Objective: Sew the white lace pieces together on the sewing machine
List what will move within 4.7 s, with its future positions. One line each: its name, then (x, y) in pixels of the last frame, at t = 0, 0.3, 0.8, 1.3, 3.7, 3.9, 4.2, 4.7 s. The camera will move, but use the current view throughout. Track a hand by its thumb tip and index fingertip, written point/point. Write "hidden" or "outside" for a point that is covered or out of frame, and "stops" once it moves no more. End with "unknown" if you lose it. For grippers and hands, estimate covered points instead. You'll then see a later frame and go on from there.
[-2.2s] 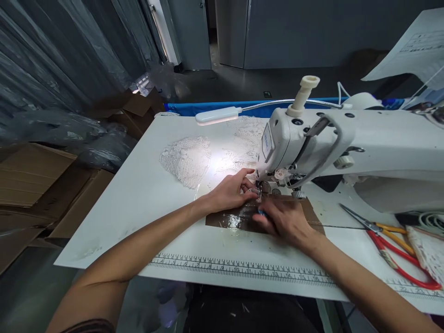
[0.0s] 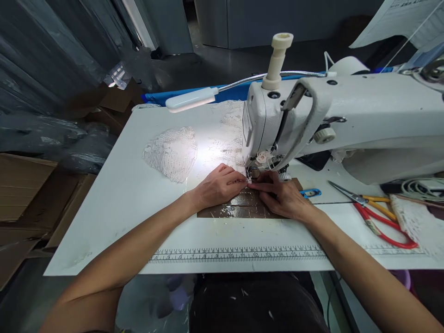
white lace piece: (241, 178) (238, 175) (234, 168) (228, 159) stops
white lace piece: (171, 154) (171, 154) (171, 154) (171, 154) (171, 154) (171, 154) (170, 176) (134, 199)
left hand: (243, 186)/(244, 188) (244, 190)/(244, 190) (241, 192)/(244, 188) (242, 192)/(244, 180) (185, 158)/(180, 139) (182, 169)/(174, 148) (165, 165)/(170, 162) (133, 188)/(141, 188)
right hand: (261, 193)/(248, 186) (259, 195)/(248, 186) (258, 193)/(248, 185) (262, 187)/(254, 179) (272, 186)/(277, 189) (272, 187)/(277, 189) (271, 188)/(277, 192) (272, 189)/(275, 192)

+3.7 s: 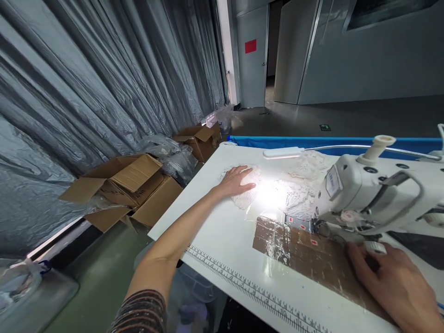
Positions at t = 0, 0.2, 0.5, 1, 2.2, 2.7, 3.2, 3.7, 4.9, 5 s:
white lace piece: (243, 188) (243, 188) (239, 198) (221, 205) (223, 209) (306, 263) (308, 282) (304, 273) (297, 246) (297, 243)
left hand: (255, 187)/(253, 171) (251, 195)/(248, 177) (240, 187)/(242, 186) (227, 197)/(225, 199) (234, 185)/(235, 186) (327, 280)/(329, 272) (250, 186)/(242, 173) (280, 200)/(280, 195) (309, 263)/(318, 243) (308, 261)/(316, 240)
right hand: (350, 252)/(356, 261) (349, 253)/(355, 260) (347, 254)/(355, 265) (349, 255)/(351, 263) (345, 259)/(343, 264) unknown

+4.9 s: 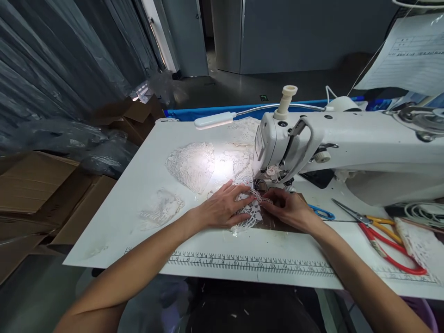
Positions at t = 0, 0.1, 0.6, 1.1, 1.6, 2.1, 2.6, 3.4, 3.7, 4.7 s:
white lace piece: (243, 209) (242, 206) (231, 207) (238, 208) (239, 208) (238, 206) (239, 205) (240, 200) (241, 196) (241, 192)
left hand: (252, 220)/(257, 201) (251, 219)/(256, 199) (256, 213)/(261, 206) (252, 212)/(253, 213) (253, 214)/(253, 215) (252, 214)/(252, 215) (250, 210)/(250, 205) (252, 205)/(253, 197) (250, 201)/(255, 194) (251, 200)/(256, 194)
right hand: (261, 203)/(263, 202) (262, 208)/(262, 204) (260, 213)/(255, 212) (263, 205)/(252, 196) (262, 210)/(251, 199) (270, 210)/(255, 203) (266, 219)/(253, 214) (264, 214)/(252, 206) stops

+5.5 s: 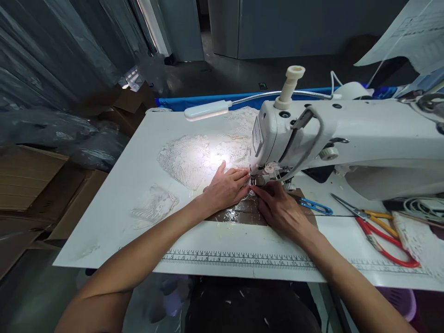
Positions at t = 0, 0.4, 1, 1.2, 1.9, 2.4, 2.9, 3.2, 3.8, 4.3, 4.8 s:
blue thread snips: (312, 205) (312, 205) (312, 205) (312, 205) (312, 205) (310, 199) (308, 204) (310, 204) (262, 184) (256, 184) (277, 187)
white lace piece: (237, 181) (238, 181) (239, 184) (240, 183) (242, 182) (242, 182) (242, 184) (241, 181) (240, 173) (238, 172) (240, 190)
left hand: (251, 188)/(252, 181) (247, 188)/(246, 187) (249, 198)/(252, 196) (250, 197)/(252, 194) (251, 194)/(252, 191) (254, 192)/(250, 193) (249, 198)/(250, 198) (244, 195)/(251, 202) (253, 186)/(250, 176) (250, 185)/(250, 172) (248, 189)/(244, 186)
right hand: (262, 200)/(251, 187) (270, 198)/(261, 188) (269, 199)/(259, 192) (269, 199)/(259, 191) (274, 187)/(268, 188) (312, 199)/(303, 191) (305, 206)/(299, 195) (308, 207)/(303, 202) (264, 190)/(268, 194) (256, 185)/(260, 187) (280, 203)/(280, 206)

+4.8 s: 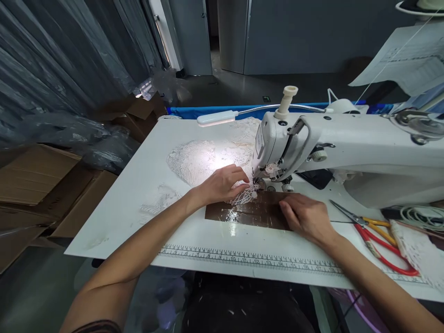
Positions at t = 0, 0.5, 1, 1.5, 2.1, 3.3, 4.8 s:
blue thread snips: (279, 192) (303, 199) stops
white lace piece: (243, 191) (245, 191) (245, 187) (246, 188) (242, 184) (239, 170) (240, 169)
left hand: (250, 190)/(247, 188) (255, 192)/(251, 193) (253, 193)/(251, 194) (252, 197)/(253, 197) (251, 198)/(251, 200) (250, 195)/(253, 187) unknown
right hand: (280, 205)/(280, 209) (272, 192)/(271, 195) (266, 198)/(256, 191) (270, 197)/(259, 187) (264, 205)/(253, 197) (275, 188)/(269, 189) unknown

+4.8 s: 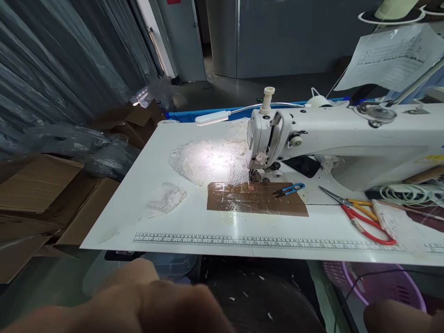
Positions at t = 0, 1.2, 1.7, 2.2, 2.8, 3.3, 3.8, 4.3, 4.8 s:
white lace piece: (166, 199) (166, 199) (160, 198) (175, 204) (235, 199) (243, 203) (231, 202) (232, 201) (227, 197)

